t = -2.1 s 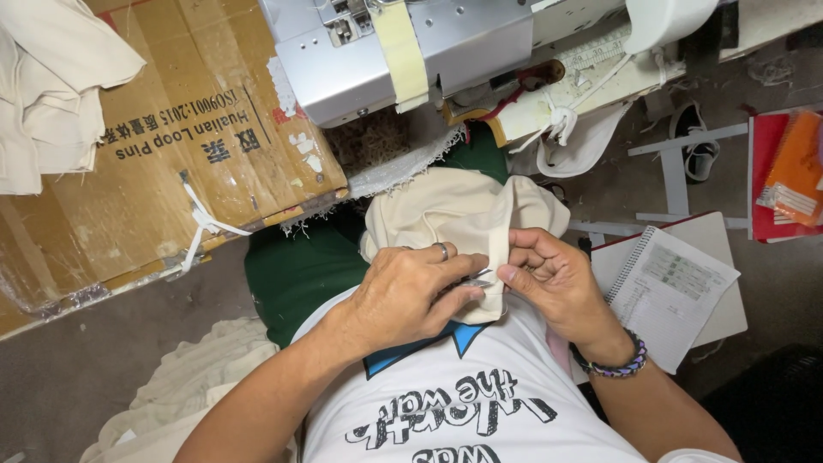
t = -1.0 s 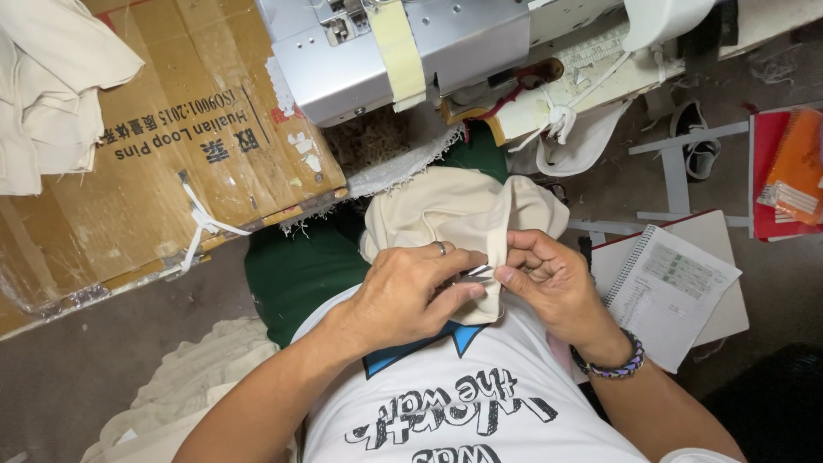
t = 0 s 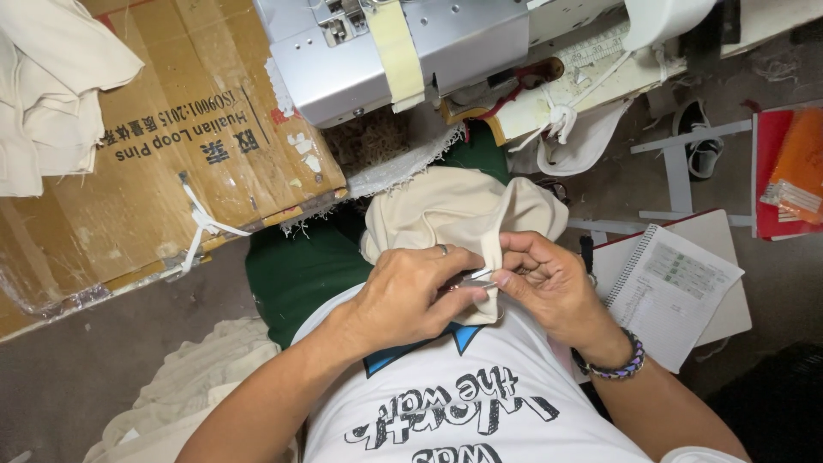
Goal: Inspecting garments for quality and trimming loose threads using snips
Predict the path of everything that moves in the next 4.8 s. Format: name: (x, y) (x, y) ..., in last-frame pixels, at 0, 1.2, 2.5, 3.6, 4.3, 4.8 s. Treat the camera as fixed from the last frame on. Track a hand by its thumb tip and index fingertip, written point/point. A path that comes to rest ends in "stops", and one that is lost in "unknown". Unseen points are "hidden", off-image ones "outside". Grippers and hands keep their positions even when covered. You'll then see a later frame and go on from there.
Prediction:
thread snips: (468, 280) (460, 279) (439, 248) (430, 240) stops
left hand: (477, 290)/(479, 270) (472, 290)/(479, 263) (463, 267)/(472, 262) (466, 251)/(471, 254) (459, 245)/(465, 247) (459, 246)/(466, 248)
right hand: (495, 275)/(489, 240) (500, 275)/(497, 237) (502, 262)/(497, 249) (479, 262)/(474, 257) (483, 257)/(487, 250) (494, 250)/(496, 256)

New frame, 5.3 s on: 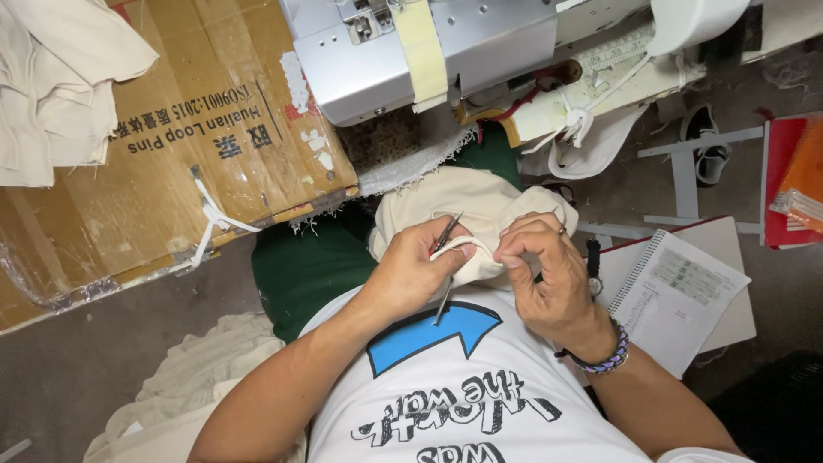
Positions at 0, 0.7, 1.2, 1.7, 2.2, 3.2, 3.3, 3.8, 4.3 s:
thread snips: (441, 239) (439, 236) (417, 222) (463, 262) (473, 258) (475, 263) (472, 256) (459, 251) (480, 264)
left hand: (468, 247)/(473, 245) (466, 240)/(466, 240) (463, 241)/(445, 202) (478, 266)/(480, 244) (472, 257)/(475, 251) (477, 268)/(477, 257) (477, 262)/(476, 243) (477, 263)/(474, 230) (481, 269)/(482, 261)
right hand: (508, 255)/(507, 257) (482, 264)/(487, 248) (533, 251)/(528, 257) (521, 259)/(517, 263) (521, 265)/(518, 267) (527, 251)/(522, 256) (527, 254)/(524, 257) (544, 240)/(538, 245) (535, 241)/(532, 246)

